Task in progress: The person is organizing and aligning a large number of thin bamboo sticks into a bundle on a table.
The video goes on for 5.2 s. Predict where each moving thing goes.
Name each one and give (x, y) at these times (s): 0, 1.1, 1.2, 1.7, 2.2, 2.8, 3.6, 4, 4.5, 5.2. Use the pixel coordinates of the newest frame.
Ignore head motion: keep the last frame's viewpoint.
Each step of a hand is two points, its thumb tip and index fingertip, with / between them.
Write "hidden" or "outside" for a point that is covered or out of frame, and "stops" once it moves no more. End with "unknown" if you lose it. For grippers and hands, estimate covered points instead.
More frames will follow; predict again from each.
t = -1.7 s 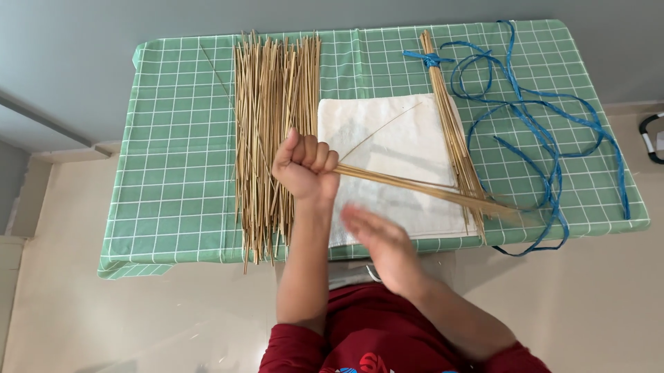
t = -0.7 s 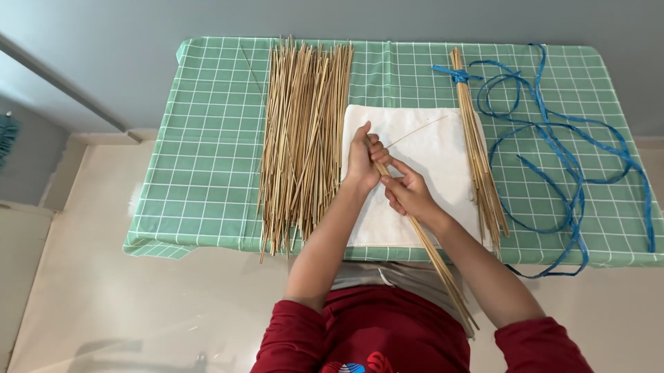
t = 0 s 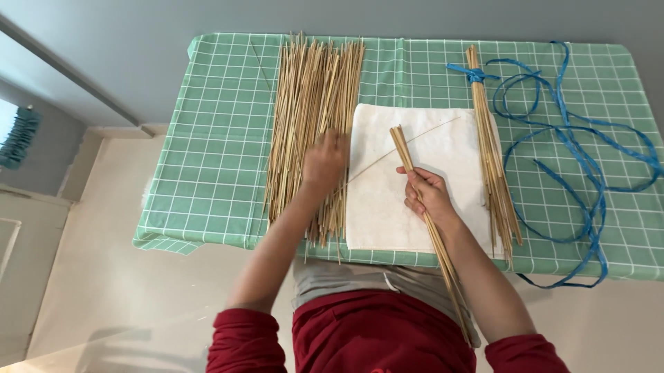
bundle of bamboo sticks: (431, 228) (433, 230) (433, 231) (434, 233) (432, 230) (432, 231) (438, 216) (434, 213) (434, 213) (425, 209)
single bamboo stick: hidden hidden hidden hidden (315, 152) (300, 158) (415, 208) (424, 205) hidden hidden
left hand: (337, 146)/(341, 134) (312, 119)/(316, 130) (307, 122)/(307, 127) (317, 157)/(314, 157) (316, 144)/(314, 140) (303, 159)/(303, 145) (414, 216)/(420, 217) (429, 211)/(431, 219) (437, 208)/(424, 204) (418, 207)/(435, 223)
right hand: (409, 172)/(399, 169) (411, 173)/(402, 170) (410, 172)/(401, 170) (411, 172)/(401, 169) (410, 172)/(401, 168) (411, 172)/(402, 168) (426, 156)/(418, 155) (424, 150)/(418, 149) (421, 150)/(415, 149) (392, 151)/(390, 159)

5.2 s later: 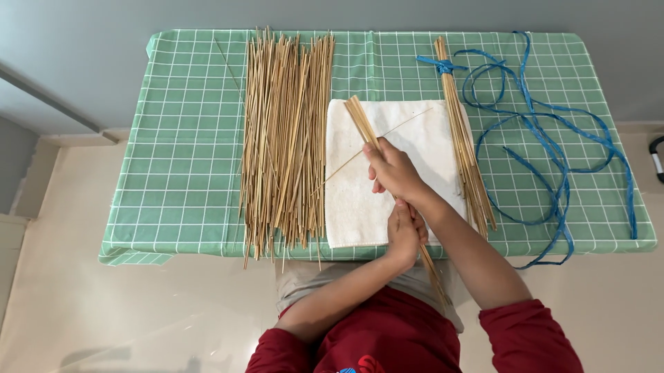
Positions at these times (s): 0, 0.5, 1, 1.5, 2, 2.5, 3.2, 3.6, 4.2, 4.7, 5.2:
bundle of bamboo sticks: (403, 202) (411, 200) (415, 204) (415, 205) (415, 203) (417, 209) (422, 215) (417, 220) (408, 213) stops
pale flat bamboo stick: hidden hidden hidden hidden (387, 199) (418, 222) hidden hidden hidden hidden hidden
left hand: (396, 200)/(413, 215) (385, 202)/(392, 191) (286, 161)/(286, 162) (283, 153)/(279, 154) (384, 216)/(388, 208) (425, 237)/(424, 239) (410, 215)/(407, 226) (362, 118)/(371, 112) (348, 120)/(368, 138) (354, 127)/(359, 146) (350, 129)/(353, 147)
right hand: (366, 146)/(365, 155) (375, 141)/(375, 161) (384, 148)/(383, 165) (385, 150)/(384, 167) (393, 145)/(389, 163) (402, 145)/(395, 160) (402, 141)/(398, 163) (381, 156)/(382, 170) (373, 169)/(378, 185) (372, 173)/(377, 186) (377, 175)/(375, 182)

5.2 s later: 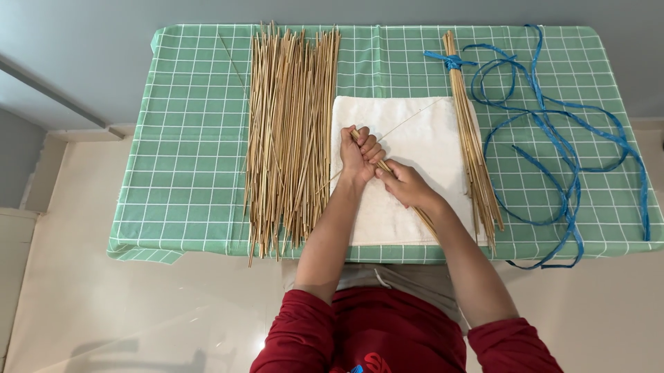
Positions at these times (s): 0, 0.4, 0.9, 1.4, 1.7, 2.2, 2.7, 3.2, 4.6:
long bamboo stick: hidden hidden hidden hidden hidden (314, 134) (330, 122) (272, 118) hidden
left hand: (354, 125)/(358, 144) (355, 125)/(357, 145) (365, 114)/(377, 116) (323, 134)/(323, 128) (327, 138)/(322, 117) (310, 116)/(315, 118) (330, 126)/(341, 121) (280, 115)/(281, 115) (430, 228)/(430, 235)
right hand: (381, 172)/(380, 179) (381, 168)/(380, 178) (391, 160)/(387, 174) (395, 156)/(392, 171) (395, 157)/(391, 171) (394, 156)/(390, 170) (396, 154)/(392, 169) (396, 156)/(393, 168) (409, 147)/(403, 161)

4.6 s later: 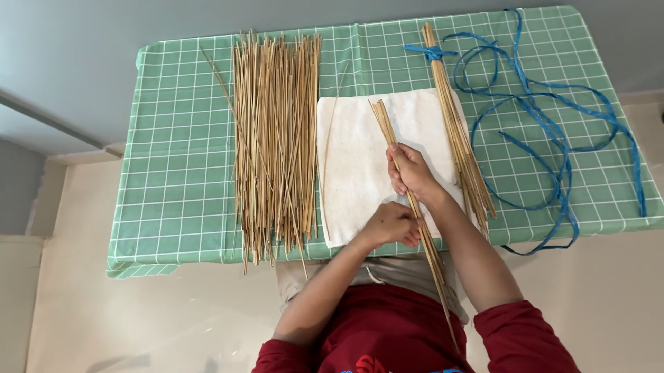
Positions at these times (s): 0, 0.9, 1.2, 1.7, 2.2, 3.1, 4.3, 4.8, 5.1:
left hand: (420, 224)/(421, 230) (325, 128)/(349, 148) (335, 125)/(349, 148) (339, 127)/(348, 149) (343, 128)/(347, 151) (341, 132)/(346, 149) (319, 157)/(308, 149) (311, 159)/(311, 158) (294, 133)/(296, 131)
right hand: (392, 144)/(388, 158) (371, 169)/(372, 178) (370, 170)/(370, 176) (370, 171)/(371, 178) (370, 172)/(370, 180) (372, 171)/(372, 180) (380, 159)/(379, 171) stops

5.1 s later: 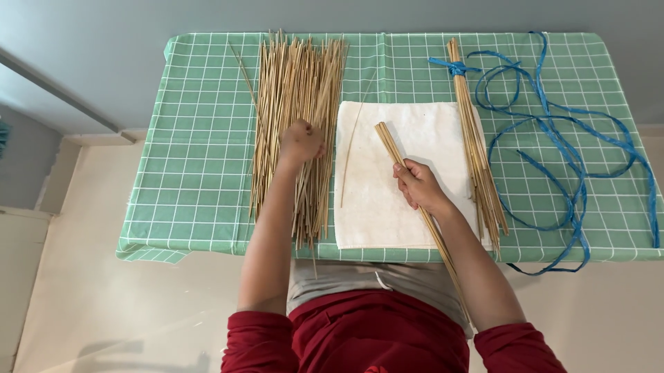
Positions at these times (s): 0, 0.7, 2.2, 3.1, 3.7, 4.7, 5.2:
small bunch of bamboo sticks: (316, 126) (313, 98) (363, 68) (381, 53) (374, 60) (370, 83) (365, 98)
left hand: (316, 132)/(317, 131) (307, 104)/(322, 117) (393, 59)/(377, 95) (418, 52)/(398, 80) (366, 50)/(393, 66) (364, 77)/(385, 91) (359, 101)/(369, 106)

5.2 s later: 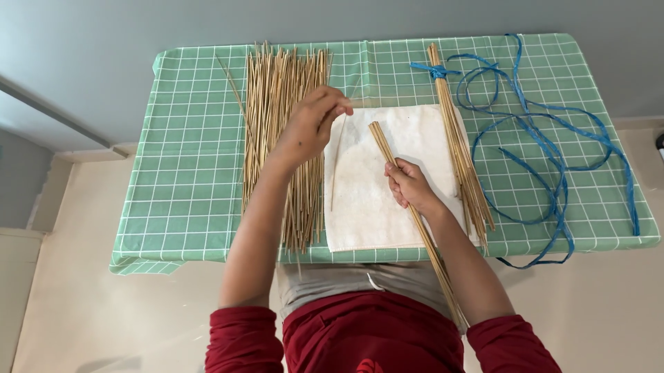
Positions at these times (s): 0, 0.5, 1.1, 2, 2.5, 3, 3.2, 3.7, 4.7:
bundle of bamboo sticks: (417, 220) (420, 220) (421, 218) (421, 173) (418, 162) (411, 161) (408, 161) (402, 162) (424, 164)
small bunch of bamboo sticks: (348, 104) (347, 112) (355, 118) (405, 155) hidden hidden hidden hidden hidden
left hand: (342, 107)/(351, 111) (360, 141)/(374, 136) (359, 135)/(342, 108) (410, 170)/(423, 186) (409, 174)/(423, 176) (403, 178)/(424, 178) (401, 177)/(421, 183) (401, 176)/(416, 187) (344, 126)/(357, 114)
right hand: (390, 164)/(388, 174) (390, 163)/(388, 174) (393, 162)/(391, 173) (412, 114)/(407, 127) (412, 103)/(409, 119) (400, 105)/(395, 116) (399, 107)/(394, 118) (377, 109)/(382, 116) (387, 124)/(396, 141)

